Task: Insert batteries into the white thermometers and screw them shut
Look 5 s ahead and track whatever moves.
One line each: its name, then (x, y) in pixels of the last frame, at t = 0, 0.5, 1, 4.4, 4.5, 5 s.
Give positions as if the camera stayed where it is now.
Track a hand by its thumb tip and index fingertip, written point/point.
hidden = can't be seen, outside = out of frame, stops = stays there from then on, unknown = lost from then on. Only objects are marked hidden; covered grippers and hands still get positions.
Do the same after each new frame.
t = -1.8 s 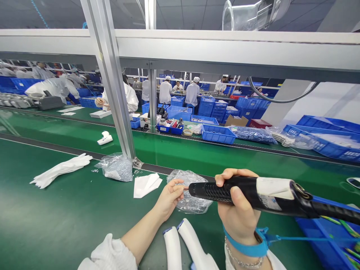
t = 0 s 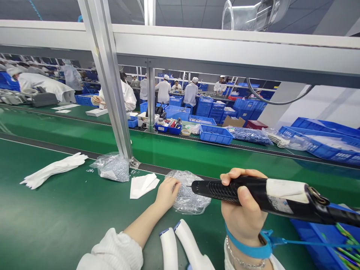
black electric screwdriver: (258, 195) (255, 194) (254, 195) hidden (300, 255) (298, 265)
left hand: (180, 184)/(182, 188) (188, 190)/(187, 186) (187, 189)/(186, 188) (188, 210)/(185, 209) (187, 212)/(183, 208) (184, 225)/(182, 211)

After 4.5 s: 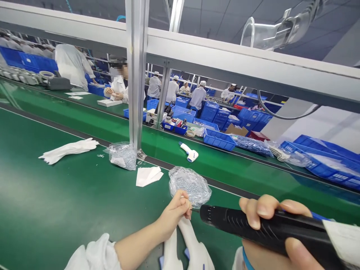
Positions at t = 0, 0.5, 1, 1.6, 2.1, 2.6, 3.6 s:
black electric screwdriver: (290, 232) (289, 232) (287, 233) (287, 233) (281, 231) (200, 206) (166, 201)
white thermometer with blue cap: (170, 254) (170, 254) (170, 254) (170, 254) (170, 254) (171, 232) (172, 234)
left hand: (191, 201)/(187, 199) (188, 212)/(186, 201) (185, 214)/(185, 201) (186, 214)/(185, 202) (183, 199)/(182, 199) (208, 269)/(210, 266) outside/(208, 268)
right hand: (301, 238)/(291, 209) (298, 233)/(286, 205) (299, 237)/(284, 207) (302, 239)/(285, 207) (291, 231)/(279, 204) (192, 204)/(195, 190) (155, 198)/(160, 189)

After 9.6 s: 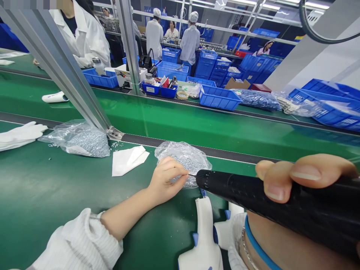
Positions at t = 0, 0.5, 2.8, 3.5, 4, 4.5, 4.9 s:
black electric screwdriver: hidden (312, 225) (284, 216) (292, 227) (292, 227) (292, 227) hidden
white thermometer with blue cap: (205, 238) (208, 240) (207, 243) (201, 212) (204, 214) (209, 217) (188, 261)
pair of green batteries: hidden hidden hidden hidden hidden (311, 164) (207, 199)
left hand: (187, 173)/(190, 176) (214, 250)/(220, 249) outside/(235, 263) (204, 204)/(200, 192) unknown

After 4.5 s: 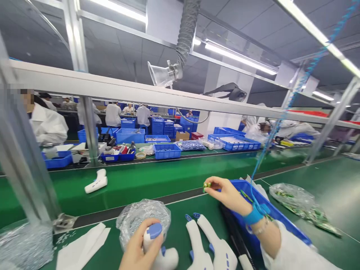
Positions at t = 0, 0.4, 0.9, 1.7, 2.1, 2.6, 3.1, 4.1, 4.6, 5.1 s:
white thermometer with blue cap: (158, 249) outside outside outside outside outside outside (129, 266) (166, 190) (176, 170)
pair of green batteries: (207, 185) (148, 229) (142, 231) (134, 250) (136, 249) (135, 252) hidden hidden hidden hidden
left hand: (161, 229)/(159, 226) (129, 238)/(146, 239) (132, 226)/(148, 232) (118, 233)/(141, 243) (124, 232)/(141, 244) (124, 229)/(143, 242) (105, 233)/(138, 237) (111, 224)/(137, 206) (102, 199)/(121, 192) (91, 200)/(107, 198)
right hand: (205, 188)/(206, 188) (151, 230)/(147, 217) (142, 234)/(133, 231) (143, 238)/(138, 243) (142, 237)/(138, 244) (159, 222)/(152, 209) (128, 257)/(122, 234) (130, 243)/(126, 221) unknown

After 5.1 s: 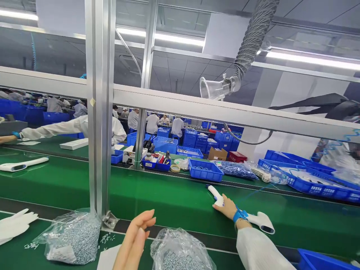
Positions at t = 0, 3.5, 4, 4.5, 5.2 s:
left hand: (142, 217)/(151, 215) outside (154, 269)/outside (155, 268)/outside outside
right hand: (214, 195)/(217, 194) outside outside outside unknown

